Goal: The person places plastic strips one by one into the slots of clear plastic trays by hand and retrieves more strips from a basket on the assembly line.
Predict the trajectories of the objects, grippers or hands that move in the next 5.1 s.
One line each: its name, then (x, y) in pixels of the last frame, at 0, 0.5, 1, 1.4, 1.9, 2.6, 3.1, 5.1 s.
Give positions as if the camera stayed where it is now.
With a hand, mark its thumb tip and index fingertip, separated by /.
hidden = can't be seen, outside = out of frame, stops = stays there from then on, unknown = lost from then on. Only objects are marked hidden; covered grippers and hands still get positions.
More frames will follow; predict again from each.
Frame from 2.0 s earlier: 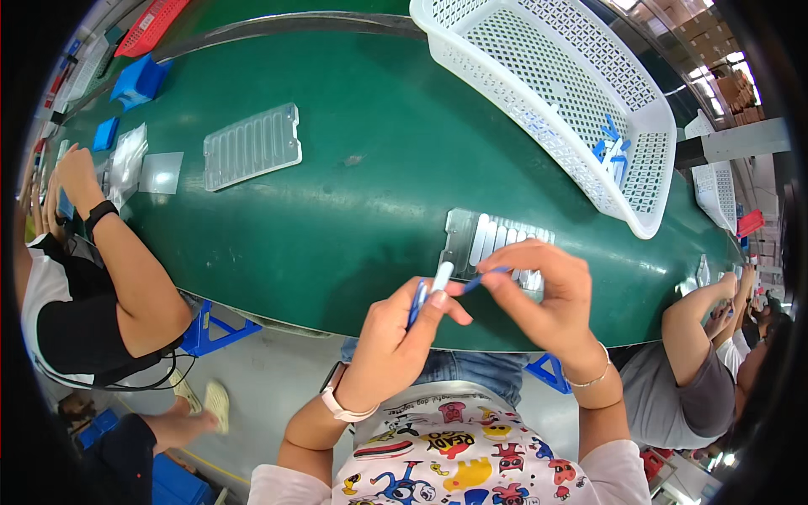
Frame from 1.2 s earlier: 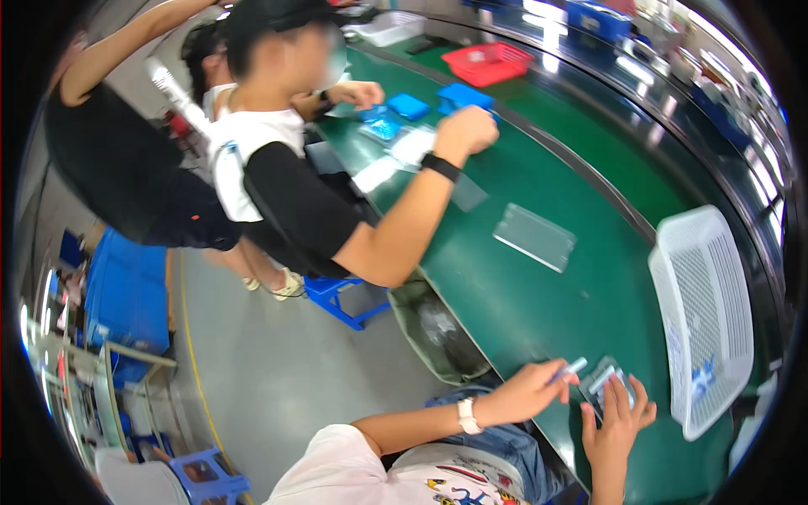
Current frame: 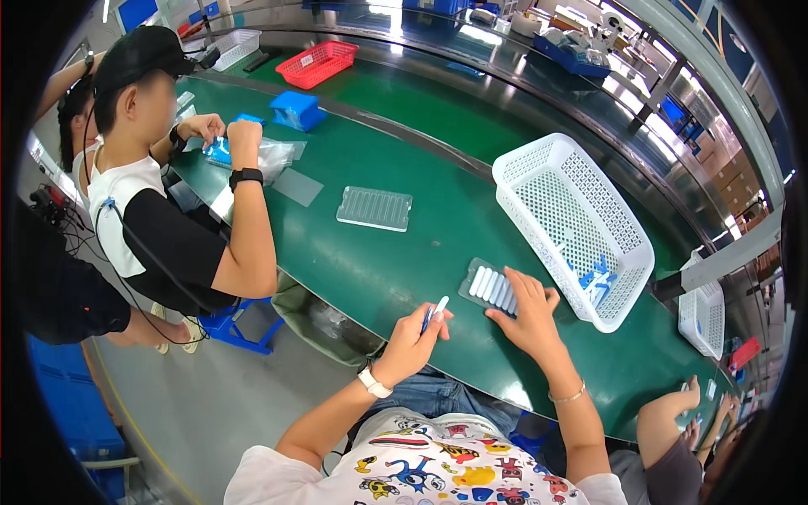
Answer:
clear plastic slotted tray: (495, 289) (472, 254) stops
clear plastic slotted tray: (374, 208) (369, 209) (495, 349) (496, 342) stops
bunch of blue and white plastic strips: (433, 314) (427, 316) (404, 304) (482, 318) (495, 384) (489, 352) (488, 351) (495, 358)
blue and white plastic strip: hidden hidden hidden hidden hidden (559, 334) (529, 333) (529, 331)
left hand: (441, 314)/(448, 316) (437, 314)/(444, 319) (413, 300)/(424, 304) (489, 324)/(503, 325) (487, 378)/(514, 373) (501, 358)/(505, 349) (479, 317)/(500, 360) (504, 364)/(507, 363)
right hand: (492, 314)/(511, 271) (367, 236)/(377, 187) (500, 378)/(513, 330) (679, 386)/(667, 390) (588, 389)/(597, 380) (566, 337)/(564, 330) (531, 341)/(532, 326) (517, 352)/(512, 345)

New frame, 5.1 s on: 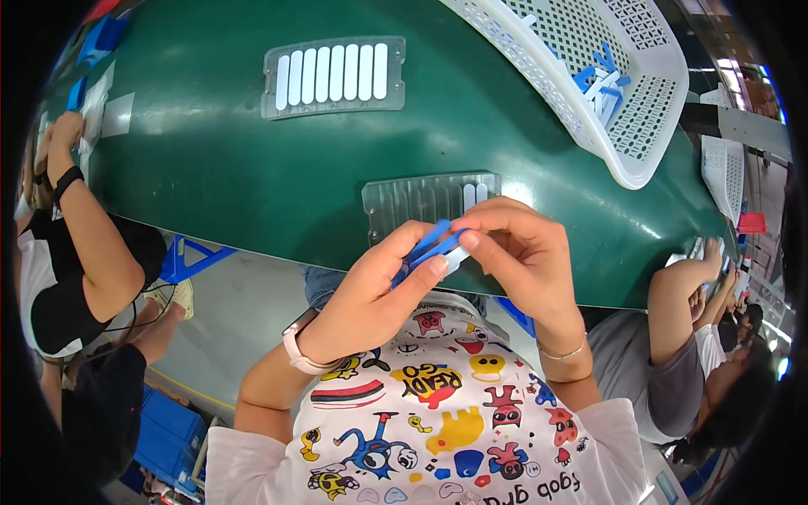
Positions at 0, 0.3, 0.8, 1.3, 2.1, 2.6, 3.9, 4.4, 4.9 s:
bunch of blue and white plastic strips: (429, 250) (427, 249) (384, 229) (424, 255) (360, 241) (371, 246) (389, 272) (342, 259) (365, 273)
blue and white plastic strip: (442, 246) (442, 243) (459, 205) (454, 212) stops
blue and white plastic strip: hidden hidden (416, 227) (458, 265) (442, 225) (445, 221) hidden (442, 209) (442, 209)
blue and white plastic strip: hidden hidden hidden hidden hidden hidden (415, 235) (432, 218) (435, 218)
left hand: (444, 265)/(453, 252) (434, 255)/(444, 255) (393, 225)/(401, 223) (432, 259)/(441, 258) (357, 236)/(351, 210) (376, 239)/(369, 215) (398, 236)/(420, 244) (340, 200)/(343, 258) (367, 253)/(373, 285)
right hand: (466, 238)/(454, 224) (473, 233)/(459, 221) (490, 236)/(488, 234) (470, 242)/(470, 218) (474, 265)/(469, 252) (472, 254)/(461, 236) (436, 219)/(421, 201) (446, 262)/(439, 252) (458, 257)/(456, 242)

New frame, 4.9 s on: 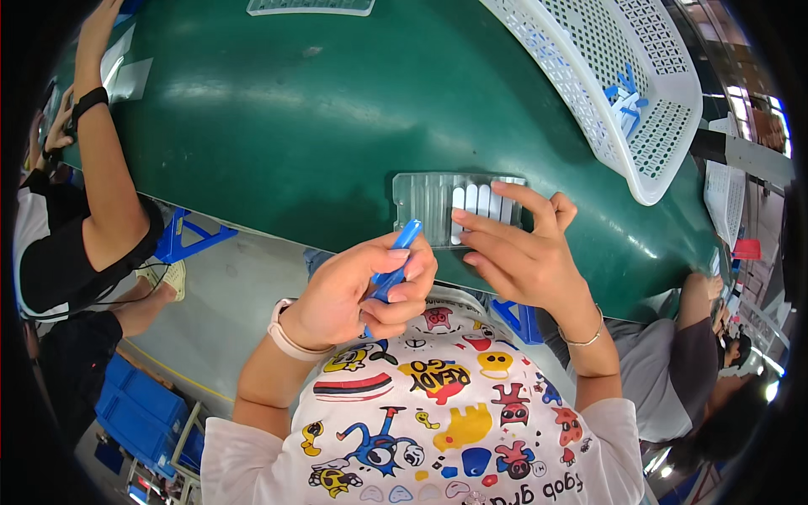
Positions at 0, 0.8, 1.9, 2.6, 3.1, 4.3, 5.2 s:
bunch of blue and white plastic strips: (394, 263) (399, 267) (415, 260) (435, 257) (379, 248) (425, 317) hidden
blue and white plastic strip: (405, 239) (453, 213) (443, 205) (443, 205) (443, 205) hidden hidden
left hand: (398, 243)/(400, 276) (396, 231)/(416, 280) (404, 267)/(413, 284) (430, 275)/(424, 271) (397, 266)/(409, 258) (408, 315)/(436, 237) (400, 281)/(419, 223)
right hand: (476, 255)/(477, 240) (474, 206)/(469, 193) (472, 262)/(463, 248) (498, 228)/(494, 222) (452, 222)/(452, 200) (441, 331)/(429, 308) (453, 231)/(453, 194)

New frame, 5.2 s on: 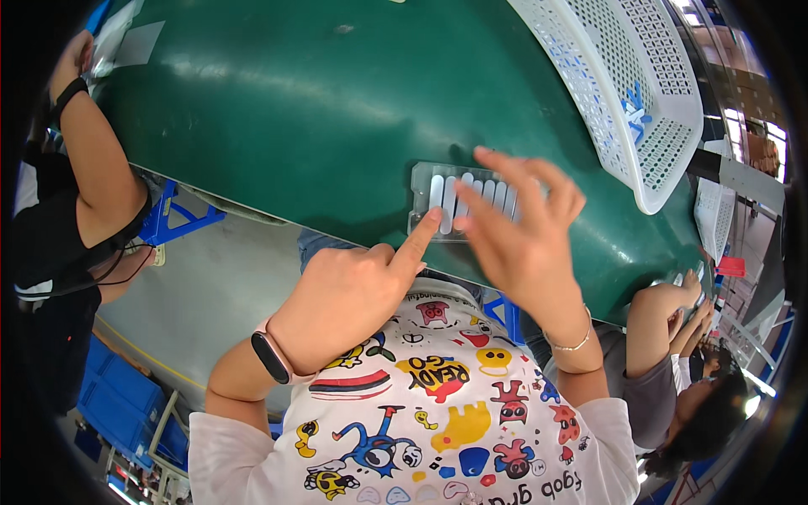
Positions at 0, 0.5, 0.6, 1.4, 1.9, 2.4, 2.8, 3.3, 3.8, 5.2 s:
clear plastic slotted tray: (468, 202) (468, 202) (468, 202) (524, 127) (427, 24) (338, 8) stops
clear plastic slotted tray: hidden outside outside outside (290, 117) (437, 115) (524, 173) stops
bunch of blue and white plastic strips: hidden hidden hidden hidden hidden (358, 194) (458, 224) (463, 199) (476, 206) hidden
blue and white plastic strip: hidden hidden hidden hidden hidden hidden (506, 235) (550, 201) (548, 207) (562, 192)
left hand: (406, 273)/(430, 215) (423, 272)/(449, 214) (425, 271)/(448, 207) outside (228, 197)/(239, 152) (359, 149)/(399, 103) (476, 229)/(493, 154) (497, 193)/(500, 176) (517, 206)/(509, 223) (512, 187)/(515, 157)
right hand: (464, 226)/(469, 189) (472, 265)/(479, 227) (468, 260)/(479, 224) (522, 189)/(572, 141) (443, 76)/(481, 26) (412, 199)/(406, 144) (504, 248)/(527, 210) (554, 205)/(555, 215) (548, 221)/(544, 194) (523, 254)/(535, 243)

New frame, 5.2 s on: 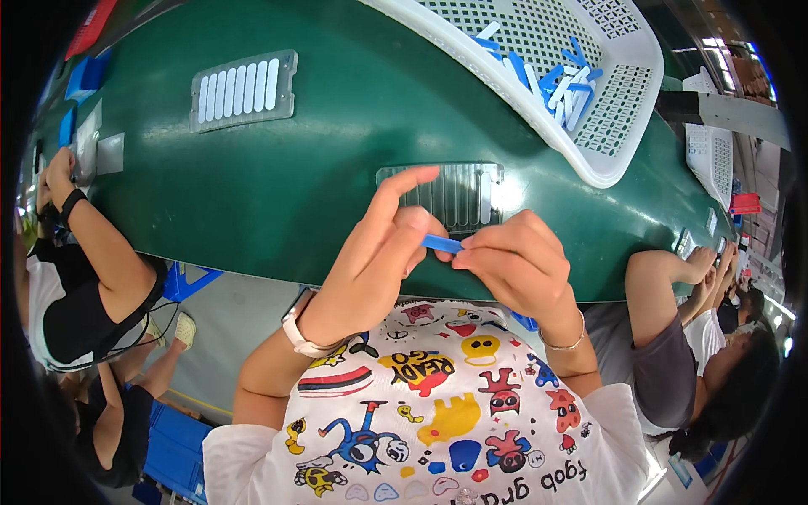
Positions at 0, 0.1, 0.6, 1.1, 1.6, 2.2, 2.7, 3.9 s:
bunch of blue and white plastic strips: hidden hidden hidden (407, 260) (402, 239) (418, 247) (385, 232) (377, 224)
blue and white plastic strip: (442, 245) (447, 249) (466, 251) (471, 204) stops
blue and white plastic strip: hidden hidden hidden hidden hidden (428, 262) (445, 221) (431, 243)
left hand: (417, 212)/(432, 173) (432, 231)/(444, 183) (443, 245)/(450, 190) (414, 266)/(440, 197) (417, 251)/(411, 170) (426, 230)/(441, 186) (413, 234)/(435, 215) (429, 211)/(427, 229)
right hand: (464, 265)/(467, 255) (469, 266)/(470, 258) (484, 250)/(486, 240) (491, 194)/(483, 184) (482, 194)/(468, 171) (460, 274)/(444, 257) (452, 245)/(451, 237) (434, 258)/(424, 204)

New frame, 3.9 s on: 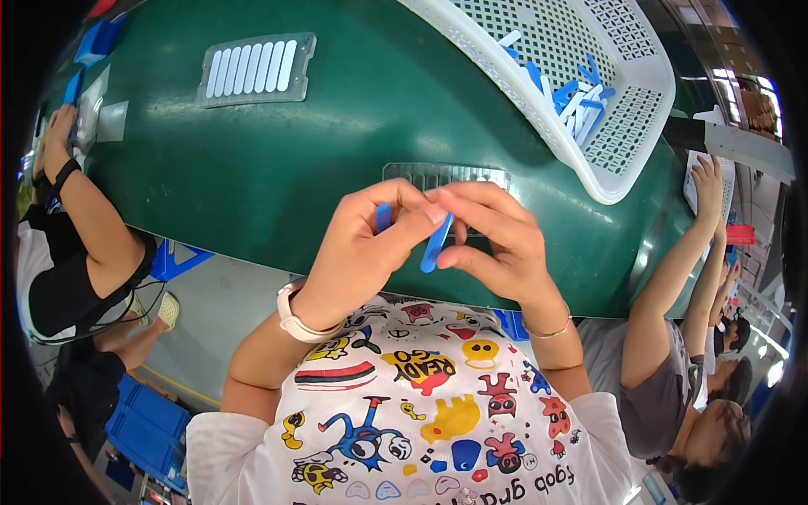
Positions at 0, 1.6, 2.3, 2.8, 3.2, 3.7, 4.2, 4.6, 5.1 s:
white perforated plastic basket: (566, 66) (566, 66) (566, 66) (566, 66) (566, 66) (566, 66) (531, 23) (589, 19) (608, 22)
bunch of blue and white plastic strips: (383, 218) (419, 285) hidden hidden hidden hidden hidden hidden hidden
blue and white plastic strip: (436, 242) hidden (465, 206) stops
left hand: (437, 209)/(433, 228) (409, 188)/(483, 304) (440, 266)/(450, 215) (473, 271)/(445, 185) (427, 200)/(445, 169) (444, 227)/(452, 192) (470, 70)/(451, 54) (591, 115)/(603, 89) (588, 134)/(579, 110)
right hand: (436, 258)/(432, 202) (452, 268)/(450, 257) (465, 174)/(467, 163) (499, 183)/(505, 174) (498, 183)/(503, 174) (496, 198)/(506, 190) (624, 128)/(637, 105) (632, 155)/(669, 131) (640, 158)/(680, 139)

